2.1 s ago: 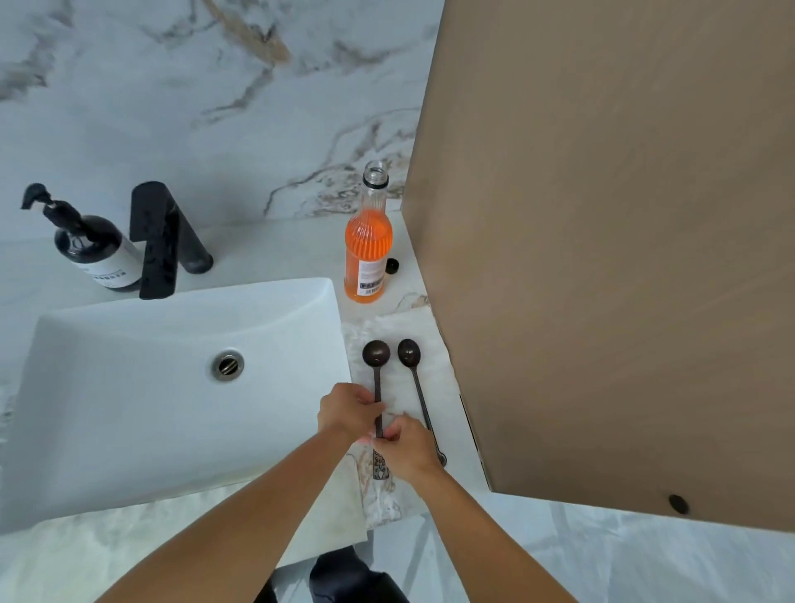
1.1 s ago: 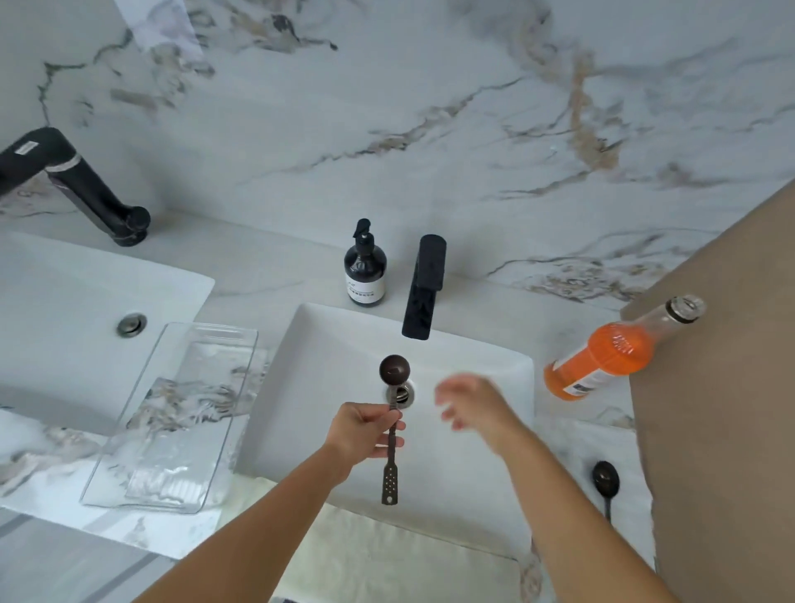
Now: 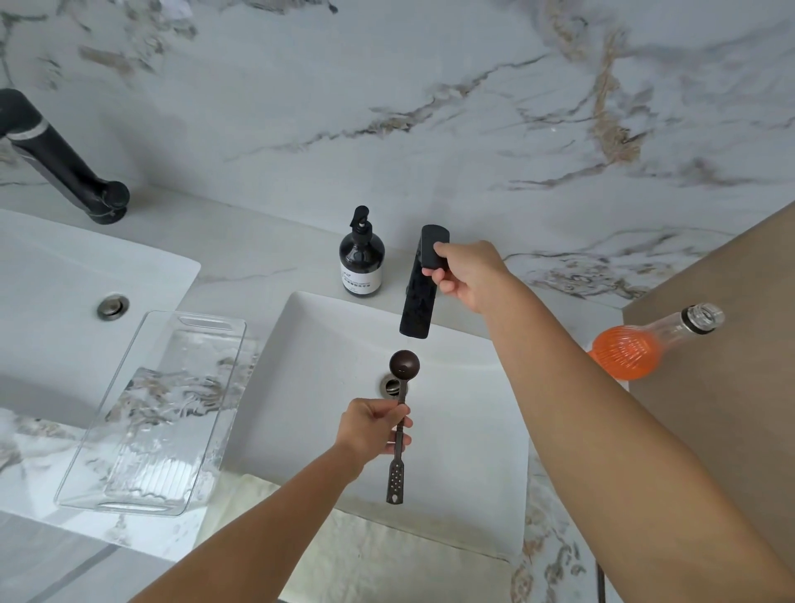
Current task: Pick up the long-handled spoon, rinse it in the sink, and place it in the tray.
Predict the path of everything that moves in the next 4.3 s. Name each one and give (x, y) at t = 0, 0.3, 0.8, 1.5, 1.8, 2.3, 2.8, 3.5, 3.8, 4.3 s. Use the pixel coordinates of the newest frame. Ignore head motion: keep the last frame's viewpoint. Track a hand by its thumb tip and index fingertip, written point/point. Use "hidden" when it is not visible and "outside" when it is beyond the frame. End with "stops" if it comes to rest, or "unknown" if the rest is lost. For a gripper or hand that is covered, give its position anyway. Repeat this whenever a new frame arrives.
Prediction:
dark round-bowl spoon with flat perforated handle end: (400, 426) (399, 416) (394, 409) (392, 373) (376, 383) (386, 390) (396, 379) (361, 401) (377, 403) (364, 446)
left hand: (404, 410)/(409, 415) (403, 398)/(408, 403) (399, 393)/(407, 399) (389, 376)/(398, 382) (404, 338)/(406, 365) (413, 333)/(408, 359) (380, 395)/(385, 418) (350, 411)/(351, 431) (367, 410)/(366, 432) (357, 453)/(369, 480)
right hand: (438, 252)/(433, 261) (460, 259)/(448, 269) (397, 359)/(396, 355) (406, 351)/(406, 342) (406, 343)/(399, 343) (414, 334)/(408, 332) (439, 342)/(439, 336) (392, 351)/(378, 362) (411, 353)/(402, 361) (399, 372)/(392, 362)

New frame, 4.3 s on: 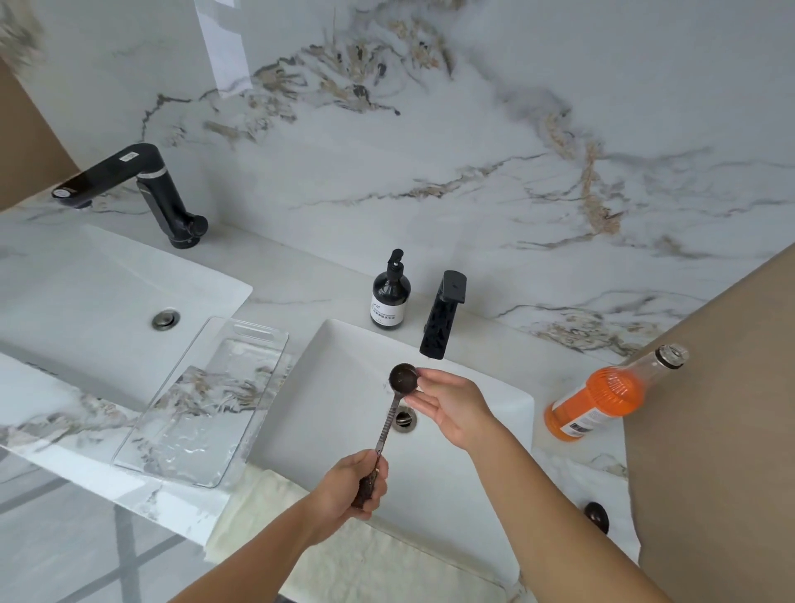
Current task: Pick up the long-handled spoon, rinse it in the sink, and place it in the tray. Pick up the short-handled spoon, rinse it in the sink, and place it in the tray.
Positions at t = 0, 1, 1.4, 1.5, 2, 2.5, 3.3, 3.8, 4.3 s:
dark round-bowl spoon with flat perforated handle end: (384, 435) (464, 354) (432, 412) (416, 416) (226, 370) (203, 402) (221, 389) stops
dark oval-bowl spoon with small round handle end: (598, 521) (598, 521) (598, 521) (598, 521) (598, 521) (598, 521) (598, 521) (601, 582) (548, 530)
left hand: (372, 455)/(382, 477) (448, 350)/(453, 387) (414, 437)/(426, 453) (401, 436)/(415, 452) (222, 393)/(224, 392) (191, 410)/(197, 409) (403, 436)/(415, 446) (587, 566)/(579, 576) (556, 507)/(555, 512)
right hand: (417, 385)/(411, 376) (502, 293)/(499, 274) (428, 414)/(424, 428) (409, 421)/(407, 436) (229, 377)/(234, 372) (216, 409)/(215, 407) (448, 449)/(434, 441) (606, 598)/(599, 598) (542, 533)/(540, 533)

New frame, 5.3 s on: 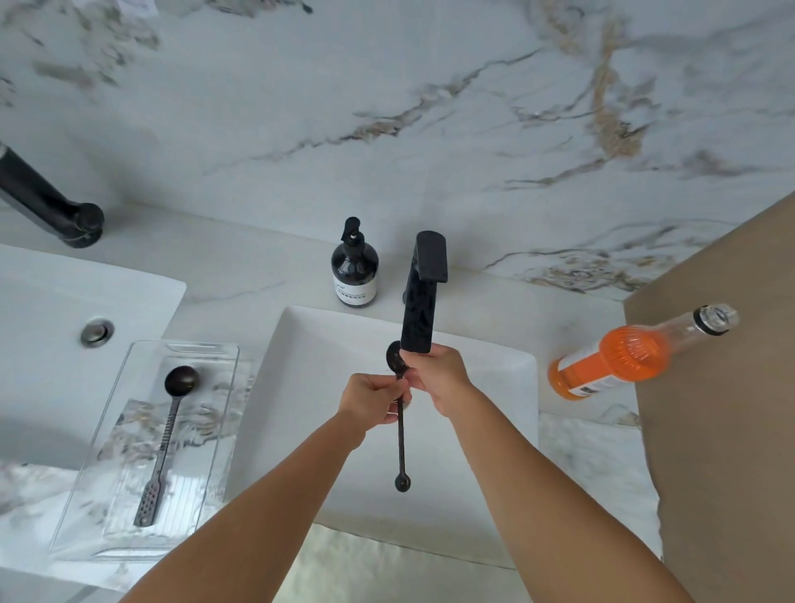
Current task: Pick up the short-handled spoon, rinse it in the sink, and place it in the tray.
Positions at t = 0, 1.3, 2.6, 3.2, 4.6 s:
dark oval-bowl spoon with small round handle end: (400, 416) (389, 408) (383, 420) (384, 435) (497, 483)
left hand: (403, 384)/(413, 392) (413, 363)/(414, 377) (391, 403)/(402, 427) (382, 420)/(404, 423) (455, 389)/(480, 404)
right hand: (400, 356)/(399, 353) (422, 342)/(419, 343) (401, 364)/(396, 359) (469, 294)/(451, 258) (473, 368)/(461, 348)

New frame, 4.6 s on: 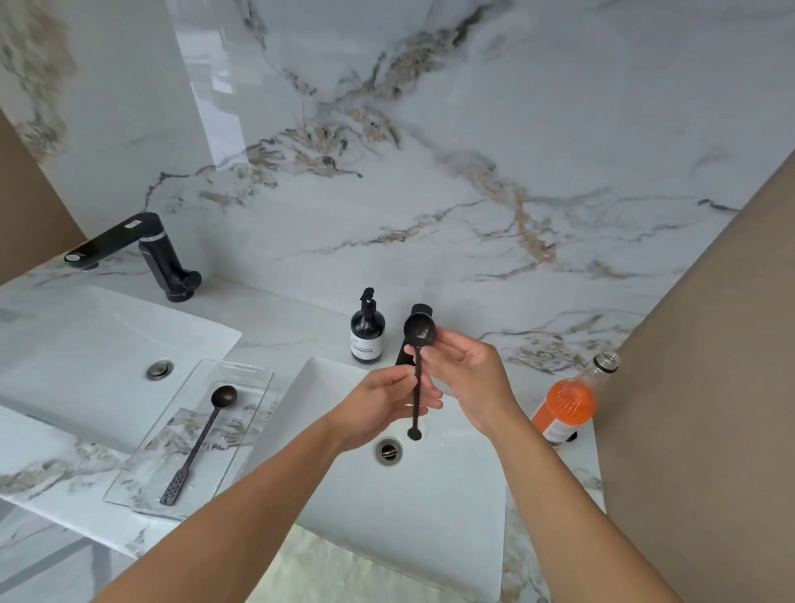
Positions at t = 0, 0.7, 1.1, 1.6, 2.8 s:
dark oval-bowl spoon with small round handle end: (417, 377) (411, 372) (305, 405) (211, 428) (218, 441)
left hand: (418, 379)/(433, 390) (407, 406)/(415, 417) (302, 437)/(303, 436) (203, 451)/(203, 449) (196, 467)/(194, 456)
right hand: (424, 350)/(416, 333) (403, 347)/(403, 346) (297, 390)/(300, 385) (211, 432)/(214, 421) (233, 426)/(216, 426)

